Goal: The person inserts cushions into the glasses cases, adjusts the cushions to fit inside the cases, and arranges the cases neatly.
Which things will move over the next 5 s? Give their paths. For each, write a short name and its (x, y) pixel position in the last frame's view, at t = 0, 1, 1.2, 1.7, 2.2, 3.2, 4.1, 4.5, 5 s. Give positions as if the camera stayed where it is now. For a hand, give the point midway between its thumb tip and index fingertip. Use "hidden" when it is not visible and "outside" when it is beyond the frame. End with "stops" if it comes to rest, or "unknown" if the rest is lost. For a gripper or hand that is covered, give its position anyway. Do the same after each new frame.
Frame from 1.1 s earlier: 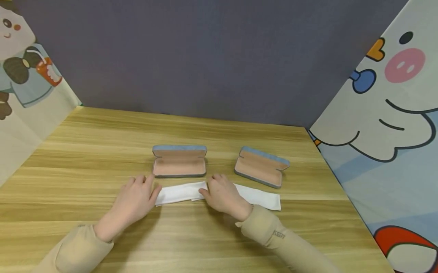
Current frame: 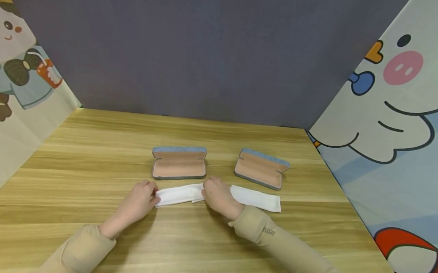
white folded cloth: (180, 194) (179, 179) (178, 176) (176, 165) (177, 165) (179, 167) stops
left hand: (158, 199) (157, 184) (157, 180) (153, 165) (154, 164) (158, 167) (155, 164) (152, 158) (154, 153)
right hand: (206, 193) (200, 175) (198, 171) (197, 162) (197, 162) (200, 166) (205, 164) (205, 160) (203, 156)

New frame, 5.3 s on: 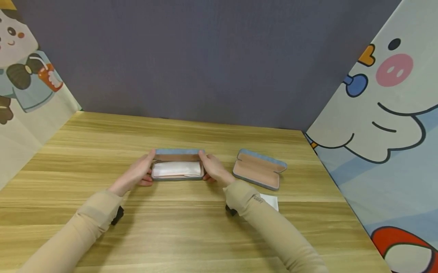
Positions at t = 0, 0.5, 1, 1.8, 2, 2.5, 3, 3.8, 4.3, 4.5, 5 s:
blue glasses case: (178, 160) (177, 162) (177, 163) (178, 167) (178, 168) (178, 169) stops
left hand: (154, 155) (154, 157) (153, 159) (152, 164) (154, 165) (155, 167) (155, 169) (179, 148) (215, 153) (226, 158) (245, 171)
right hand: (202, 156) (202, 158) (202, 159) (202, 162) (202, 165) (201, 167) unknown

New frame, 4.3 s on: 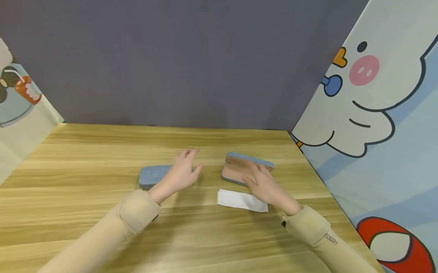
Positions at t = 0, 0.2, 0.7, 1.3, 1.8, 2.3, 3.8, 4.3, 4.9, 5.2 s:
white folded cloth: (242, 200) (242, 200) (242, 200) (242, 200) (242, 200) (246, 201) (247, 173) (247, 175) stops
left hand: (202, 157) (213, 161) (233, 173) (234, 187) (228, 194) (228, 194) (232, 165) (231, 169) (231, 164) (229, 154)
right hand: (248, 169) (258, 172) (270, 187) (269, 202) (267, 204) (267, 208) (270, 183) (267, 183) (266, 178) (273, 171)

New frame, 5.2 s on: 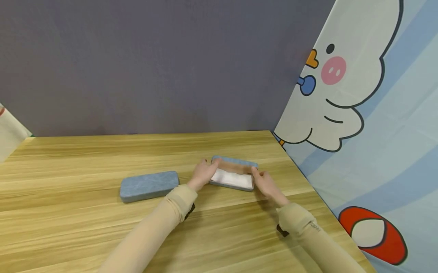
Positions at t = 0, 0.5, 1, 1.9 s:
left hand: (214, 159) (216, 158) (217, 161) (214, 169)
right hand: (258, 172) (255, 168) (253, 172) (254, 180)

